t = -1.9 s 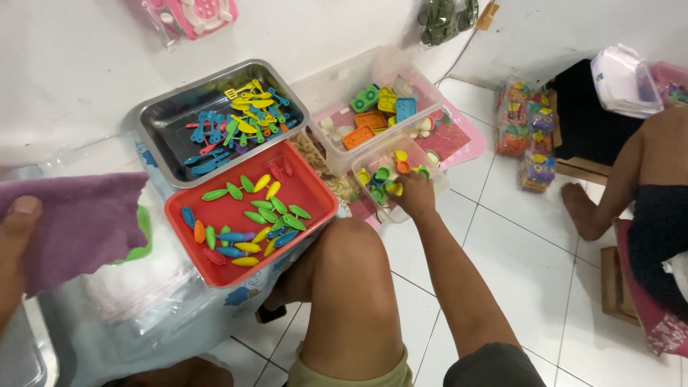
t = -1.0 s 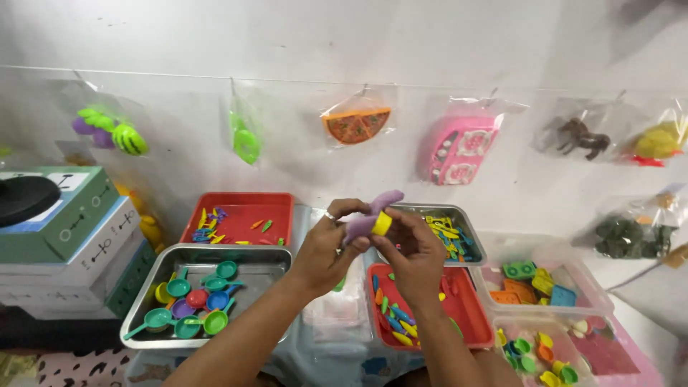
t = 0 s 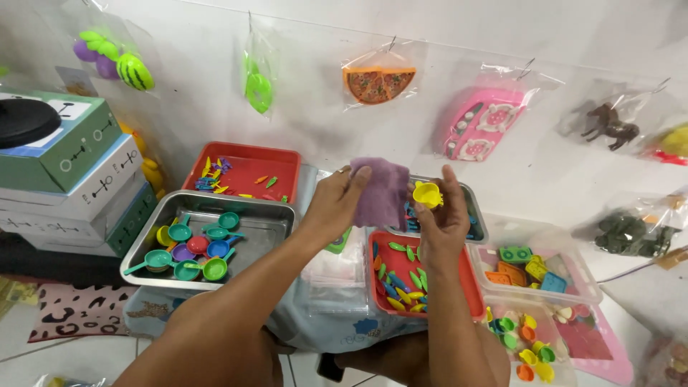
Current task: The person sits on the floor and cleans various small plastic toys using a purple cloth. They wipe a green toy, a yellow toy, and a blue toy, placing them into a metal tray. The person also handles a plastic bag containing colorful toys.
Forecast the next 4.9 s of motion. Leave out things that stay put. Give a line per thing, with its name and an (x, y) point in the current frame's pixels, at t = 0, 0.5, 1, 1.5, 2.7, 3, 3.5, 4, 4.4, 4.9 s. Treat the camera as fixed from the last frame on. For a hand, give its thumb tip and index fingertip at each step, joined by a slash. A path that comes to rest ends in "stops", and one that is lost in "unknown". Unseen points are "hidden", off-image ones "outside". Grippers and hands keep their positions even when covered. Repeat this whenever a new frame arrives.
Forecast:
purple cloth: (381, 193) (375, 202) (379, 206) (386, 209) (381, 203) (371, 209) (370, 209) (374, 220) (357, 195) (322, 170)
yellow toy pot: (427, 195) (390, 195) (379, 213) hidden hidden (383, 207) (394, 205) (394, 201) (395, 198) (343, 229)
left hand: (368, 171)/(369, 197) (376, 196)/(385, 193) (367, 206)/(371, 184) (388, 203)/(381, 221) (379, 202)/(385, 190) (372, 199)/(376, 207) (365, 191)/(372, 205) (386, 216)/(371, 225) (355, 174)/(362, 179) (318, 156)/(312, 150)
right hand: (415, 202)/(441, 170) (380, 215)/(396, 211) (366, 232)/(379, 201) (379, 215)/(392, 196) (377, 200)/(395, 187) (375, 210)/(383, 198) (383, 218)/(401, 190) (375, 216)/(393, 205) (387, 206)/(404, 178) (342, 244)/(349, 234)

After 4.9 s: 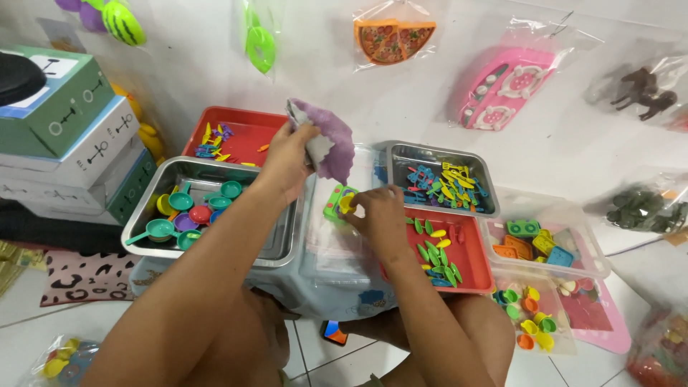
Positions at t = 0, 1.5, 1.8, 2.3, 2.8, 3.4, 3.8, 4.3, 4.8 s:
purple cloth: (326, 140) (332, 148) (330, 143) (371, 177) (372, 189) (386, 201) (375, 198) (379, 200) (389, 190)
blue toy utensil set: hidden (420, 175) (443, 156) (380, 181) (392, 196) (391, 217) (384, 214) (394, 215) (415, 198)
left hand: (321, 124)/(314, 117) (323, 122)/(327, 133) (324, 117)/(331, 132) (379, 150)/(381, 172) (378, 182)/(379, 174) (387, 188)/(376, 202) (382, 188)/(385, 187) (377, 198)/(388, 181) (390, 189)/(387, 183)
right hand: (345, 218)/(353, 208) (438, 175)/(436, 170) (452, 159)/(458, 147) (387, 175)/(394, 160) (385, 174)/(388, 165) (399, 186)/(397, 188) (383, 194)/(387, 176) (392, 191)/(394, 179) (416, 170)/(423, 157)

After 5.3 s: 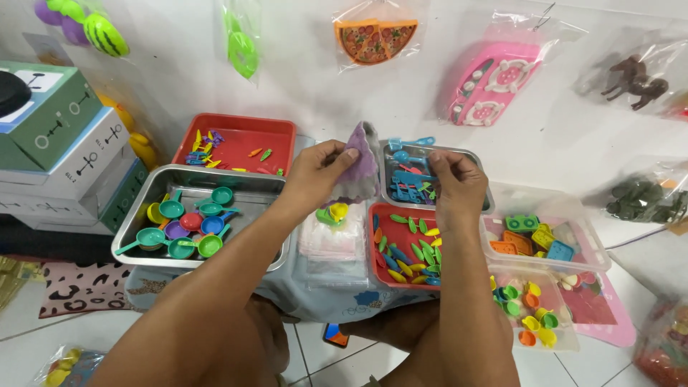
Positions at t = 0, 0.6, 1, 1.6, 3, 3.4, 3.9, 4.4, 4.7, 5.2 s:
purple cloth: (359, 164) (357, 171) (359, 171) (352, 176) (344, 166) (369, 183) (359, 170) (357, 174) (356, 179) (361, 179)
blue toy utensil set: (410, 163) (384, 167) (388, 167) (389, 158) (402, 167) (386, 191) (376, 166) (376, 169) (376, 174) (381, 169)
left hand: (355, 153)/(359, 160) (367, 162)/(365, 161) (375, 168)/(364, 169) (328, 125)/(357, 140) (334, 146)/(344, 156) (353, 152)/(363, 169) (362, 164)/(361, 157) (369, 182)/(363, 172) stops
right hand: (435, 157)/(436, 154) (387, 173)/(392, 165) (398, 169)/(400, 167) (409, 162)/(409, 163) (424, 160)/(428, 159) (380, 185)/(391, 171) (382, 182)/(382, 152) (379, 184)/(387, 170) (380, 181)/(389, 168) (386, 175)/(392, 164)

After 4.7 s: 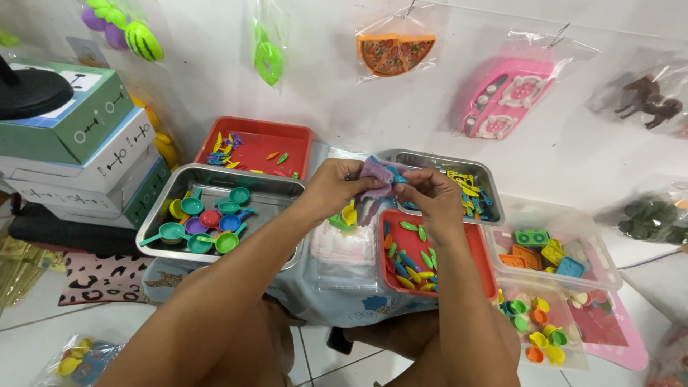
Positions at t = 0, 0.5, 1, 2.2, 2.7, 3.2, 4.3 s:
purple cloth: (374, 185) (379, 186) (371, 192) (374, 200) (367, 182) (360, 177) (337, 157)
blue toy utensil set: (393, 181) (399, 176) (395, 196) (388, 215) (385, 185) (383, 180) (340, 206)
left hand: (386, 185)/(381, 183) (382, 189)/(381, 179) (381, 188)/(375, 186) (382, 190)/(370, 197) (366, 176)/(367, 168) (364, 163)/(362, 164) (329, 126)/(337, 135)
right hand: (397, 189)/(405, 176) (403, 182)/(408, 172) (398, 188)/(402, 176) (393, 192)/(387, 184) (400, 177)/(403, 165) (391, 190)/(397, 180) (424, 258)/(425, 250)

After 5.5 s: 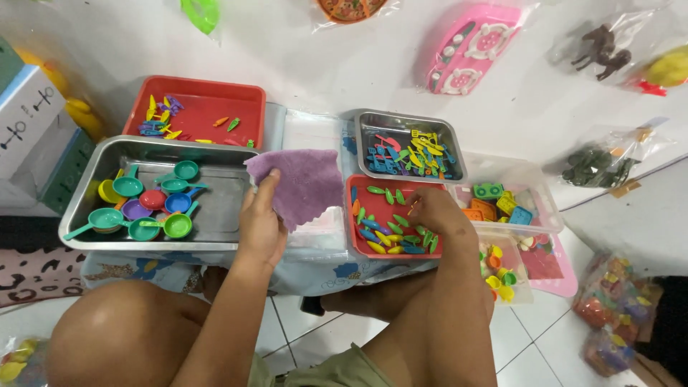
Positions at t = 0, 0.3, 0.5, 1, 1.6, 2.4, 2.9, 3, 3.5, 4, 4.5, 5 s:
purple cloth: (301, 185) (295, 182) (321, 193) (334, 218) (322, 219) (301, 206) (332, 230) (333, 233) (327, 237) (317, 229) (279, 205) (293, 195)
green toy vegetable cluster: (387, 195) (382, 191) (380, 176) (358, 184) (332, 193) (348, 191) (349, 211) (350, 213) (339, 214) (330, 215) (320, 181) (323, 179)
left hand: (274, 176)/(281, 171) (268, 173)/(281, 178) (277, 176)/(307, 168) (339, 206)/(334, 200) (314, 194)/(316, 200) (276, 188)/(293, 194) (335, 209)/(336, 210) (342, 213)/(341, 214) (332, 216)/(330, 225) (312, 217)/(316, 206) (241, 194)/(247, 191) (291, 194)/(292, 167)
right hand: (413, 224)/(410, 208) (407, 188)/(406, 161) (394, 171)/(402, 152) (345, 198)/(348, 179) (336, 202)/(333, 195) (353, 191)/(350, 181) (352, 206)/(350, 195) (350, 206)/(346, 195) (339, 213)/(327, 204) (326, 206)/(330, 183) (324, 186)/(330, 170) (336, 201)/(325, 179)

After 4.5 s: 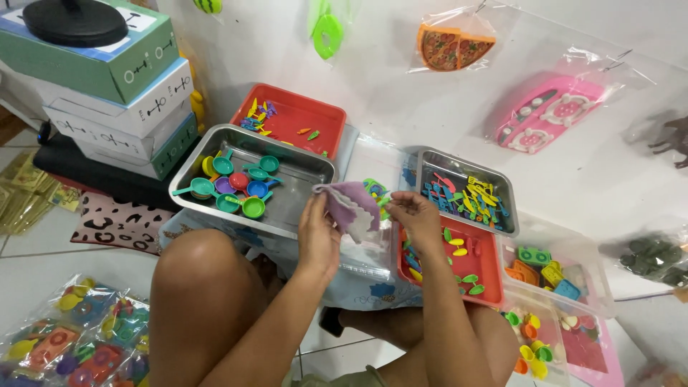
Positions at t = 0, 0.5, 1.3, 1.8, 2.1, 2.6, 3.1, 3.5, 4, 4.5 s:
purple cloth: (353, 210) (370, 203) (429, 190) (433, 212) (447, 206) (438, 196) (448, 173) (419, 185) (420, 194) (431, 191)
small purple toy piece: hidden hidden (269, 98) (264, 108) (267, 113) (307, 108) (422, 165) (412, 179) (416, 186) (421, 193)
left hand: (325, 193)/(330, 192) (370, 201)/(373, 181) (254, 97)/(253, 97) (253, 105)/(257, 103) (259, 110)/(263, 108) (303, 109)/(301, 104) (412, 175)/(419, 158) (416, 190)/(418, 177) (416, 197)/(417, 185) (414, 195)/(416, 185)
right hand: (386, 207)/(393, 195) (400, 219)/(391, 200) (446, 183)/(439, 177) (453, 208)/(446, 200) (463, 201)/(455, 196) (453, 190)/(447, 188) (497, 180)/(464, 169) (425, 189)/(427, 177) (422, 191)/(422, 187) (460, 185)/(441, 198)

